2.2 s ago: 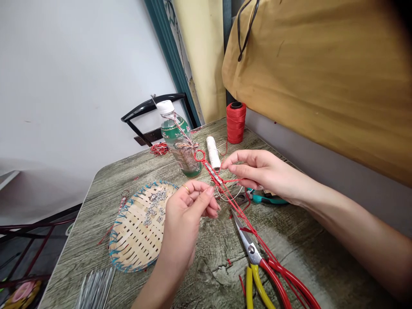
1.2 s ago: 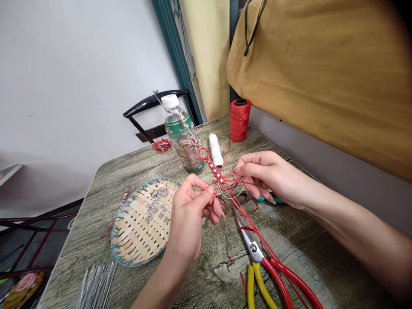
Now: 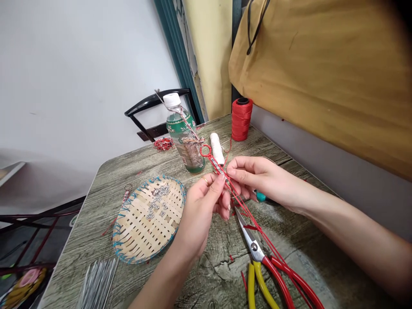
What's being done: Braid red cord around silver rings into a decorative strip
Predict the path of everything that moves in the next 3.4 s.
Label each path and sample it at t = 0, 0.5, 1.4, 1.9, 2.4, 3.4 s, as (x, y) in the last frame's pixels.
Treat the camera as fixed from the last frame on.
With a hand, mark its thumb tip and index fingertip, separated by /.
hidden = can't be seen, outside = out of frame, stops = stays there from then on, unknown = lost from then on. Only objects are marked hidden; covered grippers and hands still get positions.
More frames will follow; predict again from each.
left hand: (226, 175)/(228, 191) (222, 178)/(224, 188) (212, 175)/(217, 180) (225, 165)/(221, 167) (221, 166)/(229, 161) (218, 165)/(218, 163)
right hand: (226, 171)/(232, 184) (228, 172)/(236, 180) (230, 173)/(234, 181) (233, 186)/(240, 187) (234, 199)/(239, 206) (238, 185)/(244, 192)

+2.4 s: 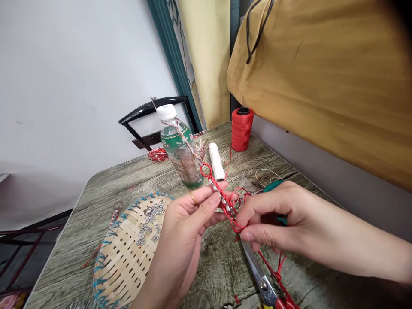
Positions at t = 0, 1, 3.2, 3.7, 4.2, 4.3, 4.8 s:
left hand: (223, 193)/(232, 185) (220, 192)/(219, 186) unknown
right hand: (240, 239)/(247, 246) (246, 222)/(252, 227) unknown

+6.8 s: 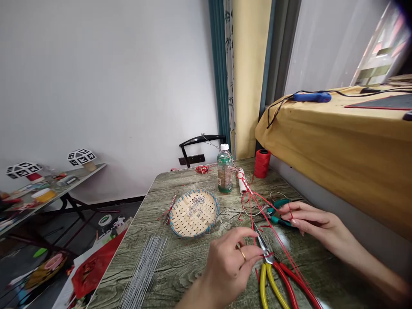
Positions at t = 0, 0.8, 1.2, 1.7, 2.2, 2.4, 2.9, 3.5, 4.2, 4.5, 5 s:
left hand: (260, 256)/(268, 254) (257, 204)/(256, 202) (258, 203)/(257, 206) (252, 201)/(253, 203) (256, 201)/(256, 200) (258, 200)/(256, 200) (258, 200)/(258, 201) (245, 196)/(244, 194) (254, 200)/(257, 201) (254, 200)/(255, 201) (254, 201)/(251, 200)
right hand: (290, 222)/(283, 220) (262, 205)/(263, 206) (266, 197)/(265, 196) (270, 194)/(266, 192) (261, 201)/(259, 199) (257, 204)/(259, 205) (259, 201)/(264, 202) (261, 203)/(261, 203) (260, 205)/(261, 204) (257, 205)/(260, 203) (258, 206)/(256, 204)

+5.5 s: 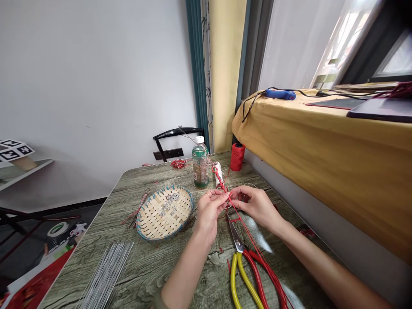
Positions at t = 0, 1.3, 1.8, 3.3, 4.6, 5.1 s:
left hand: (230, 194)/(222, 193) (230, 195)/(224, 191) (229, 194)/(225, 191) (225, 194)/(223, 192) (235, 212)/(230, 219) (240, 227)/(238, 232)
right hand: (230, 202)/(229, 198) (234, 198)/(227, 199) (233, 200)/(226, 199) (264, 188)/(248, 199) (235, 185)/(239, 195) (236, 186)/(240, 195)

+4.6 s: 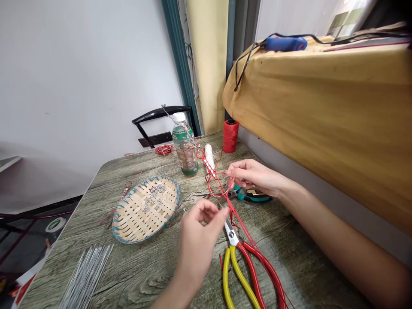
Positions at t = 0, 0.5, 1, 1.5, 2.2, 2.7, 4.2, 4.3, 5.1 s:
red braided cord strip with rings: (213, 173) (213, 172) (213, 171) (215, 168) (208, 169) (206, 167) (210, 167) stops
left hand: (225, 207)/(219, 215) (232, 222)/(230, 228) (230, 224)/(233, 230) (206, 206)/(205, 207) (181, 205)/(187, 208) (193, 159)/(187, 154) (164, 186)/(163, 181) (165, 184)/(163, 180) (205, 197)/(206, 193)
right hand: (225, 173)/(231, 184) (226, 174)/(231, 185) (228, 173)/(233, 184) (229, 170)/(234, 181) (215, 215)/(218, 226) (210, 221)/(209, 231) (235, 187)/(238, 190) (238, 185)/(240, 189) (225, 197)/(225, 204)

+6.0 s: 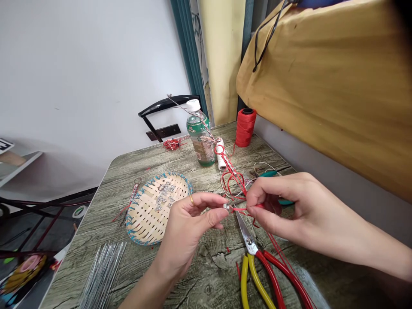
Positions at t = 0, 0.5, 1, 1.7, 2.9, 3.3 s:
small silver ring: (226, 207) (233, 212) (237, 209) (274, 218) (255, 186) (250, 183)
left hand: (229, 210)/(227, 203) (229, 218)/(237, 210) (233, 215)/(240, 206) (243, 220)/(246, 226) (219, 176)/(220, 173) (249, 186)/(251, 181)
right hand: (256, 210)/(256, 220) (258, 216)/(260, 224) (241, 213)/(240, 214) (280, 229)/(276, 228) (258, 189)/(253, 188) (253, 193)/(254, 180)

